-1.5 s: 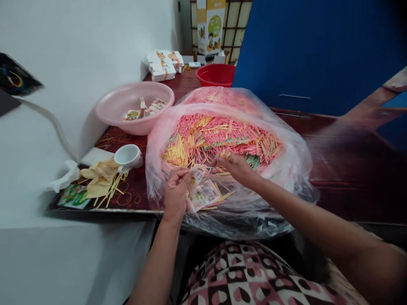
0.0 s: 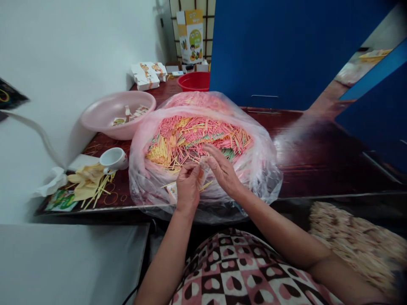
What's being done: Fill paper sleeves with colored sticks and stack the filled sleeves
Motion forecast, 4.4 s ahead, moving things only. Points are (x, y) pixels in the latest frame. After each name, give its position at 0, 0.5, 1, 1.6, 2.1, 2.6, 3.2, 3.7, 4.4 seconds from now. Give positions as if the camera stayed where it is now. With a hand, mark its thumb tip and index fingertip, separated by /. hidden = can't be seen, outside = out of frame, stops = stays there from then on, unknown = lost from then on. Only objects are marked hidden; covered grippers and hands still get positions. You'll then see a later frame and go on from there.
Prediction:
small printed sleeve: (203, 170) (215, 175) (293, 160) (289, 171) stops
small printed sleeve: hidden hidden (192, 185) (191, 185) (183, 175) (180, 175) (186, 179) (186, 179) (180, 173)
bunch of colored sticks: (203, 170) (212, 182) (290, 165) (287, 173) stops
bunch of colored sticks: hidden hidden hidden hidden hidden hidden hidden (168, 141) (194, 157)
left hand: (202, 165)/(197, 168) (217, 180)/(208, 171) (189, 183)/(190, 182) (187, 178)/(188, 181) (185, 178)/(180, 168) (175, 173)/(178, 174) (180, 178)/(183, 177) (180, 179)/(182, 180) (175, 171)/(172, 173)
right hand: (206, 158)/(199, 153) (213, 176)/(212, 176) (294, 160)/(289, 160) (217, 168)/(216, 172) (186, 175)/(192, 179) (173, 163)/(186, 173) (172, 144)/(168, 144) (170, 141)/(167, 144) (189, 158)/(190, 162)

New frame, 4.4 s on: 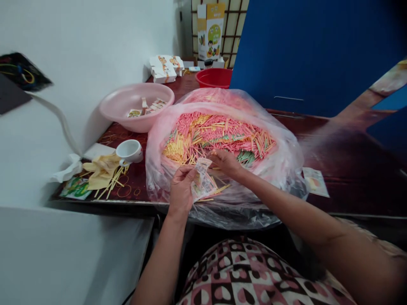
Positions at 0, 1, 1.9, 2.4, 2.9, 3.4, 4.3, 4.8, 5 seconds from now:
small printed sleeve: (202, 171) (222, 171) (231, 165) (303, 163) (316, 181) stops
small printed sleeve: hidden hidden hidden hidden (208, 181) (213, 175) (203, 172) (203, 177) (204, 179)
bunch of colored sticks: (214, 156) (239, 155) (230, 171) (298, 168) (316, 184) stops
left hand: (197, 169)/(192, 170) (218, 166)/(213, 170) (234, 169)/(224, 160) (216, 175)/(214, 173) (204, 177)/(203, 180) (215, 176)/(214, 173) (196, 172)/(196, 173) (197, 179)/(199, 180) (197, 179)/(200, 182)
right hand: (208, 156)/(208, 161) (237, 150)/(226, 154) (235, 161)/(232, 162) (300, 159)/(294, 162) (323, 164)/(323, 155) (217, 171)/(221, 181) (195, 156)/(212, 167) (195, 154)/(187, 154) (190, 155)/(181, 152)

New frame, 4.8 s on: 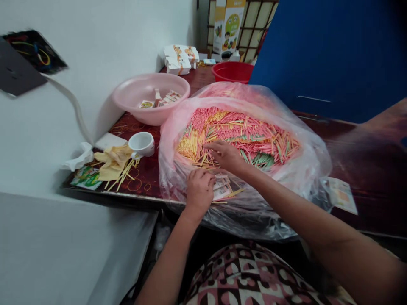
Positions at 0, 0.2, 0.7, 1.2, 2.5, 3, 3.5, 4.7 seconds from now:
small printed sleeve: (215, 176) (216, 178) (216, 179) (217, 177) (229, 171) (230, 169) (234, 164) (344, 191)
bunch of colored sticks: hidden hidden (199, 147) (220, 145) (243, 154) (231, 162) (232, 170) (344, 195)
left hand: (211, 178)/(214, 180) (212, 179)/(215, 182) (212, 179)/(214, 182) (212, 178)/(214, 180) (228, 169)/(221, 171) (227, 164)/(223, 166) (233, 162)/(227, 161) (222, 180)/(219, 180)
right hand: (210, 152)/(202, 151) (204, 152)/(195, 149) (201, 149)/(197, 152) (216, 141)/(216, 146) (251, 148)/(234, 154) (238, 149)/(231, 143) (241, 155)/(235, 148) (361, 174)/(359, 166)

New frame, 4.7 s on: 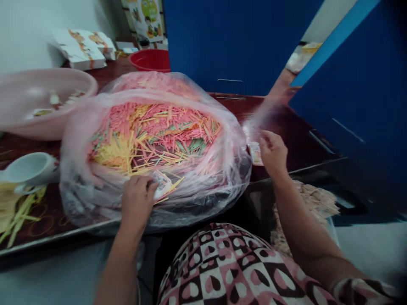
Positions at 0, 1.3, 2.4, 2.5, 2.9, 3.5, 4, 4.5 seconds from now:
small printed sleeve: (160, 182) (153, 179) (149, 187) (149, 188) (156, 182) (158, 181) stops
bunch of colored sticks: hidden hidden hidden hidden hidden hidden (126, 143) (136, 153)
left hand: (156, 182)/(155, 182) (146, 177)/(148, 173) (140, 179)/(146, 177) (139, 178)/(143, 178) (147, 183)/(151, 186) (151, 183)/(154, 183) stops
right hand: (259, 140)/(258, 133) (141, 169)/(158, 176) (129, 175)/(156, 182) (127, 176)/(153, 184) (137, 149)/(129, 151) (130, 148)/(126, 149) (122, 139)/(122, 142) (130, 154)/(133, 157)

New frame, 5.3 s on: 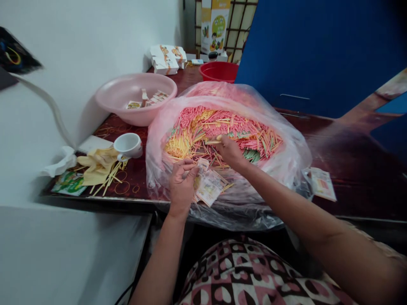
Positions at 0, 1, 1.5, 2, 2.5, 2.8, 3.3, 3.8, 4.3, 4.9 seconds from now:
small printed sleeve: (201, 171) (214, 168) (208, 162) (223, 160) (317, 168) (325, 178) (322, 183) stops
small printed sleeve: hidden hidden hidden hidden hidden (214, 185) (217, 176) (213, 178) (207, 178) (211, 180)
bunch of colored sticks: (214, 141) (223, 151) (208, 166) (221, 166) (312, 172) (323, 182) (322, 186) stops
left hand: (196, 167)/(197, 169) (211, 162)/(210, 164) (203, 155)/(203, 159) (226, 162)/(220, 157) (222, 179)/(217, 179) (215, 179)/(212, 180) (219, 180)/(219, 180) (211, 180)/(208, 174) (203, 179)/(204, 181) (206, 181)/(208, 182)
right hand: (211, 142)/(209, 146) (216, 146)/(208, 151) (224, 136)/(219, 135) (229, 153)/(228, 161) (311, 162)/(305, 160) (332, 168)/(336, 158) (223, 175)/(231, 181) (218, 178)/(222, 182) (199, 158)/(195, 158) (193, 158)/(192, 158)

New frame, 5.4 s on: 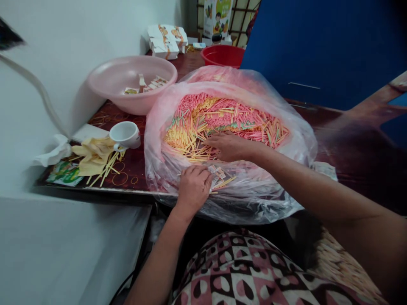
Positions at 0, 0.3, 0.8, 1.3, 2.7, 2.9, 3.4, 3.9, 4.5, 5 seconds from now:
small printed sleeve: (214, 173) (214, 174) (213, 173) (205, 162) (224, 161) (222, 159) (229, 154) (293, 161) (326, 174) (337, 179)
small printed sleeve: hidden hidden hidden hidden hidden hidden hidden hidden (215, 174) (213, 166)
bunch of colored sticks: hidden (204, 140) (211, 138) (214, 144) (242, 138) (225, 158) (230, 163) (292, 169) (323, 177) (336, 180)
left hand: (211, 175)/(213, 177) (210, 174)/(212, 176) (209, 173)/(211, 172) (202, 161)/(199, 160) (222, 155)/(213, 155) (223, 152)/(213, 154) (227, 152)/(216, 148) (233, 166)/(229, 160) (210, 168)/(210, 170) (215, 164)/(213, 166)
right hand: (213, 153)/(203, 148) (209, 146)/(200, 141) (207, 140)/(209, 145) (207, 143)/(213, 148) (237, 134)/(225, 138) (230, 136)/(221, 131) (228, 147)/(223, 149) (294, 152)/(282, 154) (331, 163)/(343, 150) (216, 167)/(223, 174)

